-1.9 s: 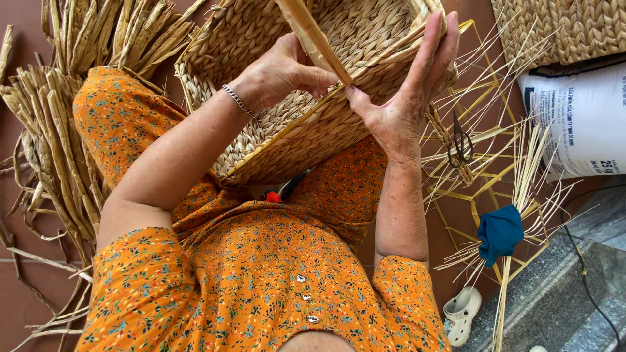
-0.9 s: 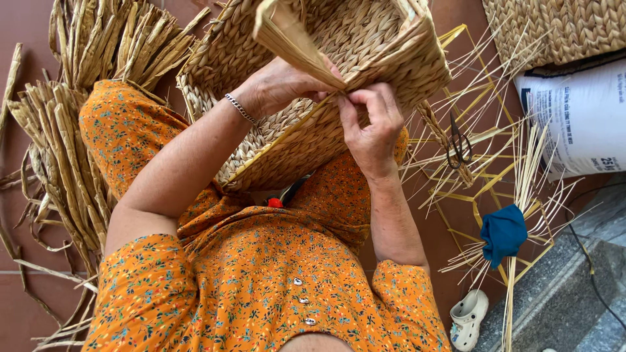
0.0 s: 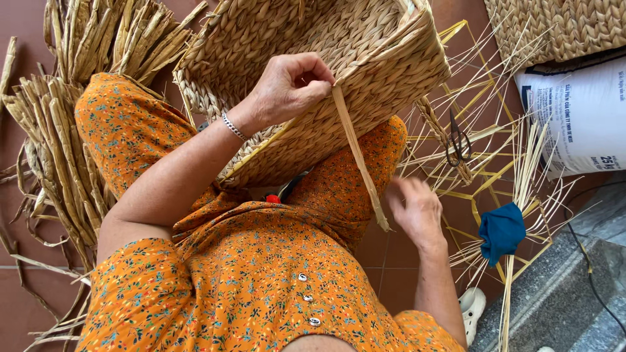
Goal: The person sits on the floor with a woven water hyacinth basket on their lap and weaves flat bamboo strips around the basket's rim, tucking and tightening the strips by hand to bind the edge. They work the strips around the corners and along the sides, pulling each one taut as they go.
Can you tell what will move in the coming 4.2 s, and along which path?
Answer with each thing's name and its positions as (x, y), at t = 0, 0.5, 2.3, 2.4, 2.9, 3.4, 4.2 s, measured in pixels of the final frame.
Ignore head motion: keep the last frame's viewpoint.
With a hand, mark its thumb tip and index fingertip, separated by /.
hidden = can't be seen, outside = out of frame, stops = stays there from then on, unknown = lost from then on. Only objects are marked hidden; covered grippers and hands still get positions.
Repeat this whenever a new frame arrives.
flat tan weaving strip: (358, 156) (329, 126) (263, 40) (275, 36) (283, 35) (278, 45) (338, 127)
left hand: (327, 87)/(327, 86) (323, 95)/(321, 86) outside/(208, 6) (234, 14)/(255, 35) (315, 84)/(314, 72) (317, 84)/(319, 63) (319, 97)/(321, 82)
right hand: (392, 197)/(394, 183) (326, 135)/(334, 146) (342, 99)/(428, 38) (342, 98)/(429, 37) (341, 97)/(426, 35) (330, 103)/(398, 62) (379, 205)/(384, 209)

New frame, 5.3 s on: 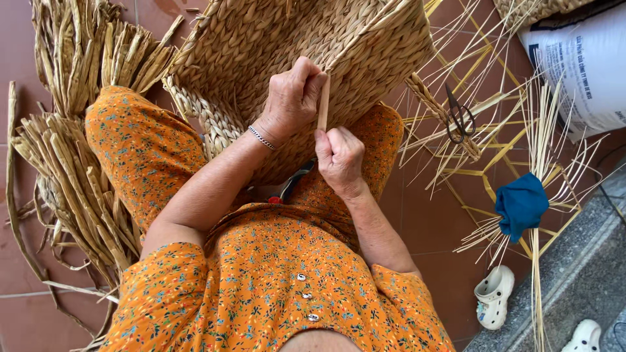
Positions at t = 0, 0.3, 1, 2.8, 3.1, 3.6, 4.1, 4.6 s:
rectangular woven water hyacinth basket: (298, 73) (312, 81) (339, 99) (336, 99) (335, 99) (333, 101) (334, 94) (334, 92)
flat tan weaving strip: (323, 115) (329, 114) (360, 135) (316, 28) (335, 46) (346, 41) (356, 49) (381, 121)
left hand: (322, 74)/(313, 74) (334, 67)/(325, 69) (370, 80)/(361, 79) outside (354, 61)/(355, 57) (368, 80)/(366, 73) (368, 67)/(368, 74) (370, 76)/(368, 73)
right hand: (318, 129)/(328, 146) (326, 125)/(334, 145) (358, 140)/(358, 162) (375, 92)/(399, 53) (371, 90)/(401, 51) (371, 89)/(377, 86) (379, 89)/(382, 89) (410, 191)/(413, 192)

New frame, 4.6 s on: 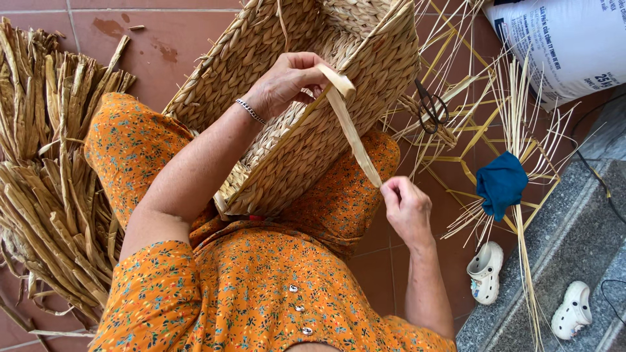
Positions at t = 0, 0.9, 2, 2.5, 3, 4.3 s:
flat tan weaving strip: (346, 122) (345, 159) (266, 37) (269, 40) (272, 42) (324, 64)
left hand: (328, 79)/(325, 76) (329, 85)/(322, 83) (273, 18)/(277, 27) unknown
right hand: (386, 187)/(388, 188) (336, 138)/(342, 158) (339, 79)/(343, 50) (331, 90)/(347, 49) (331, 95)/(350, 49) (359, 115)/(358, 118)

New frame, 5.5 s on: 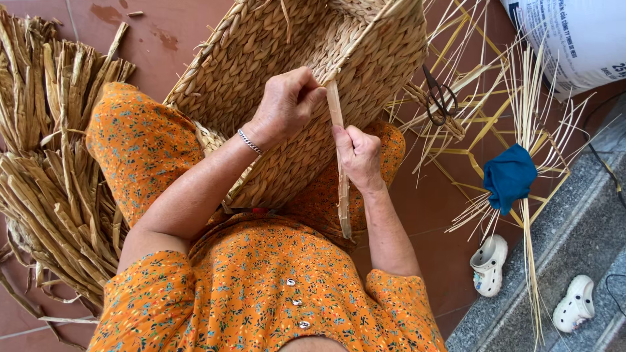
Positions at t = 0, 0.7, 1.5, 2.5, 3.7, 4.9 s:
flat tan weaving strip: (341, 152) (263, 120) hidden (288, 30) (341, 159) (236, 71)
left hand: (323, 92)/(311, 91) (307, 65)/(310, 51) unknown
right hand: (335, 129)/(343, 149) (340, 84)/(336, 69) (330, 90)/(344, 44) (325, 89)/(332, 83) (363, 233)/(366, 227) (328, 81)/(328, 64)

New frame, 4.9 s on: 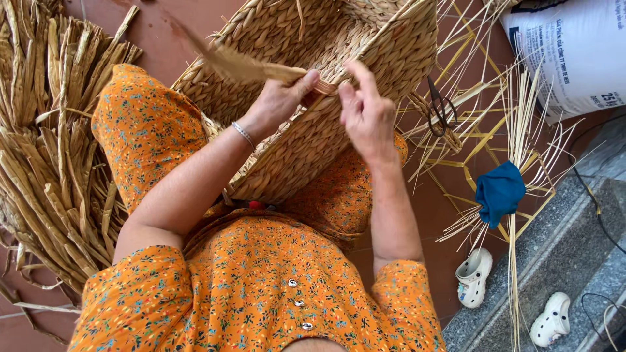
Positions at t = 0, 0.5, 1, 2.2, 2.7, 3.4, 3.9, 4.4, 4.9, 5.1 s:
flat tan weaving strip: (249, 66) (280, 48) (281, 45) (306, 70) (346, 152) (331, 165) (296, 99) (257, 42) (283, 55) (284, 54)
left hand: (317, 77)/(321, 86) (260, 3)/(258, 17) (242, 14)/(239, 28) (301, 71)/(308, 73) (320, 99)/(325, 95) (313, 113)/(316, 101) (324, 90)/(321, 85) (306, 74)/(302, 60) (265, 24)/(252, 33) (254, 40)/(254, 17)
right hand: (343, 85)/(342, 69) (329, 95)/(348, 53) (329, 101)/(355, 56) (347, 120)/(352, 126) (377, 207)/(382, 202) (329, 152)/(337, 170) (349, 107)/(332, 114) (324, 97)/(334, 63) stops

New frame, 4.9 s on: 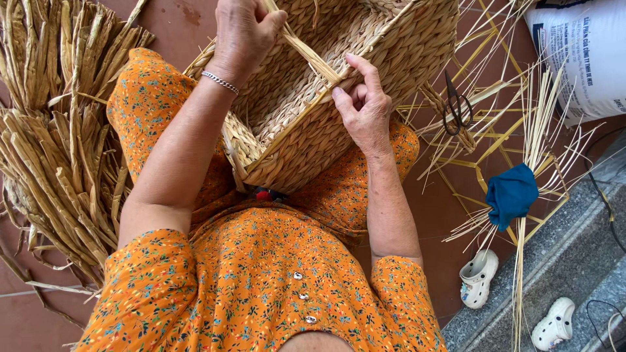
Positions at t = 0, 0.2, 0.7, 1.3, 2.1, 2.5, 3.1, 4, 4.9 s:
flat tan weaving strip: (298, 44) (300, 43) (303, 42) (308, 44) (312, 33) (314, 40) (342, 141) (339, 151) (289, 58)
left hand: (282, 11)/(268, 20) (270, 27)/(272, 3) (294, 42)/(307, 57) (324, 73)/(321, 60) (330, 78)/(328, 66) (328, 72)/(327, 66) (333, 83)/(326, 88) (321, 123)/(336, 77) (272, 59)/(264, 24)
right hand: (340, 91)/(352, 56) (339, 91)/(352, 55) (339, 95)/(356, 53) (335, 92)/(342, 88) (334, 89)/(339, 83) (341, 95)/(346, 98) (364, 203)/(369, 197) (338, 151)/(342, 167) (325, 100)/(343, 58)

